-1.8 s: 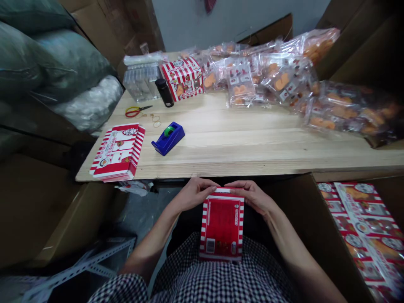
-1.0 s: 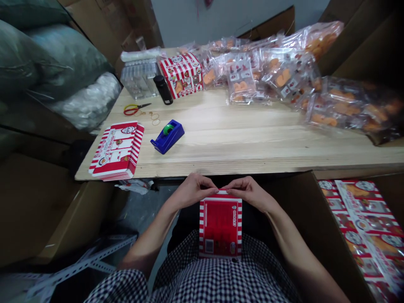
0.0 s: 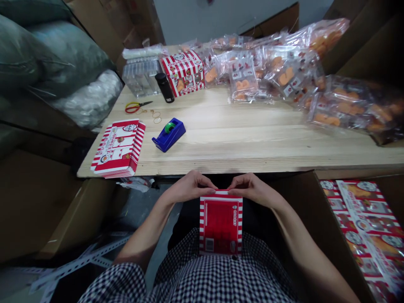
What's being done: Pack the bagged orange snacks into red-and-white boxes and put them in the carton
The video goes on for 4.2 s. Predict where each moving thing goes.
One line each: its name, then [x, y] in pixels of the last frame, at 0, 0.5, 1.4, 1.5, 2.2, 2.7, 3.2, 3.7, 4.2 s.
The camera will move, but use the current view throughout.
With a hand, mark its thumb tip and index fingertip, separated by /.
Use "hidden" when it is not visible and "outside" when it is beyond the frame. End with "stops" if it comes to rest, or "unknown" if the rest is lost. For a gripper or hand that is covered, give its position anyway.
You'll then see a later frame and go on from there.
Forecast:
red-and-white snack box: [221, 223] [223, 223] [221, 218] [222, 218] [224, 224] [227, 221] [233, 204] [230, 202] [249, 205]
left hand: [215, 193]/[221, 193] [217, 201]/[224, 189] [162, 145]/[158, 139] [158, 138]/[154, 137] [161, 135]/[158, 139] [156, 148]/[155, 152] [229, 194]/[216, 172] [227, 189]/[215, 174] [241, 208]/[245, 199]
right hand: [229, 193]/[229, 196] [241, 193]/[231, 189] [227, 193]/[220, 190] [228, 193]/[220, 190] [232, 197]/[223, 193] [235, 193]/[227, 189] [238, 203]/[234, 190] [239, 200]/[231, 187] [283, 212]/[281, 183]

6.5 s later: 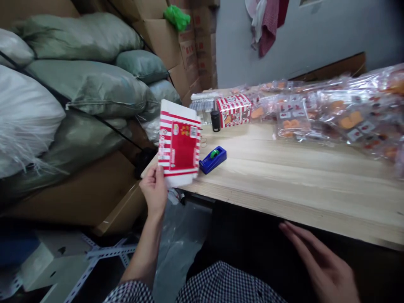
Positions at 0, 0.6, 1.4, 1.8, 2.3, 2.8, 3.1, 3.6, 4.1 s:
red-and-white snack box: [180, 145] [265, 245] [254, 230] [266, 216] [270, 223] [269, 246] [268, 249] [263, 255] [262, 258]
left hand: [164, 170]/[167, 166] [257, 221]/[253, 205] [262, 218]/[264, 225] [265, 239]/[249, 207] [268, 232]/[269, 223] [262, 236]/[263, 234] [249, 218]/[246, 202] [244, 214]/[250, 216] [249, 215]/[252, 223]

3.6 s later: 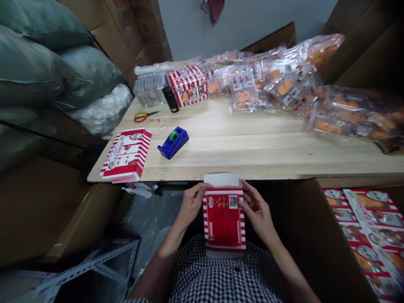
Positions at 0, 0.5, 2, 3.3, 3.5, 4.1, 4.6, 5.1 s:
red-and-white snack box: [224, 216] [225, 218] [229, 223] stops
left hand: [206, 188]/[212, 188] [211, 188]/[215, 193] [222, 199]/[230, 193] [223, 195]/[232, 191] [223, 196]/[231, 189] [224, 192]/[229, 190] [226, 188]/[229, 189] [229, 194]/[232, 193]
right hand: [239, 202]/[241, 182] [238, 190]/[238, 192] [239, 199]/[238, 200] [243, 196]/[235, 192] [245, 197]/[237, 193] [243, 194]/[235, 191] [249, 191]/[238, 185] [249, 198]/[240, 183]

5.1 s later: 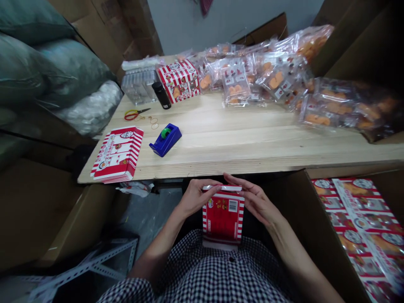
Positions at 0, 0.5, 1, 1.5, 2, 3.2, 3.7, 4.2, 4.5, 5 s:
red-and-white snack box: [223, 216] [222, 217] [223, 218] [225, 219] [224, 220] [225, 225] [224, 223] [223, 224] [226, 223] [221, 216]
left hand: [221, 188]/[225, 187] [220, 192]/[225, 189] [221, 193]/[227, 191] [220, 205]/[230, 191] [209, 195]/[217, 190] [220, 208]/[221, 209] [237, 203]/[234, 210] [237, 198]/[232, 214] [221, 203]/[229, 198] [214, 200]/[224, 193]
right hand: [240, 192]/[232, 177] [241, 194]/[232, 181] [241, 194]/[229, 186] [249, 199]/[234, 193] [247, 203]/[233, 193] [240, 204]/[237, 203] [238, 207]/[240, 195] [237, 209]/[235, 203] [242, 203]/[236, 193] [231, 202]/[222, 194]

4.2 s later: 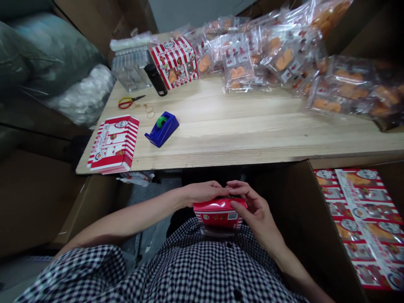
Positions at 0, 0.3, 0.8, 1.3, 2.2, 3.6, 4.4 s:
red-and-white snack box: [220, 215] [223, 215] [218, 208] [219, 209] [221, 206] [219, 211] [225, 204]
left hand: [235, 190]/[229, 205] [217, 195]/[226, 189] [211, 191]/[222, 184] [150, 131]/[149, 133] unknown
right hand: [234, 201]/[233, 195] [240, 194]/[233, 185] [229, 193]/[220, 185] [231, 188]/[223, 183] [235, 185]/[229, 179] [226, 195]/[215, 186] [241, 187]/[233, 178]

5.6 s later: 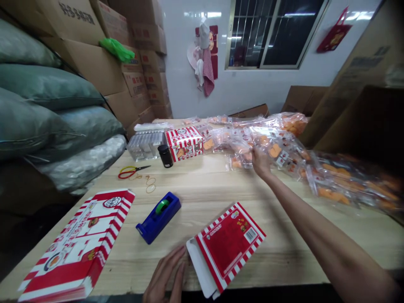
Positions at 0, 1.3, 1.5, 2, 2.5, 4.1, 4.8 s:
red-and-white snack box: [227, 246] [234, 255] [239, 265] [242, 269] [242, 276] [246, 280] outside
clear bag of orange snacks: [245, 148] outside outside outside [160, 302] [186, 289] outside
left hand: [182, 270]/[186, 251] outside outside outside outside [177, 273]/[173, 252] outside
right hand: [254, 152]/[251, 153] [236, 289]/[210, 230] [239, 301]/[212, 238] outside/[213, 245] outside/[213, 251] outside/[218, 256] outside

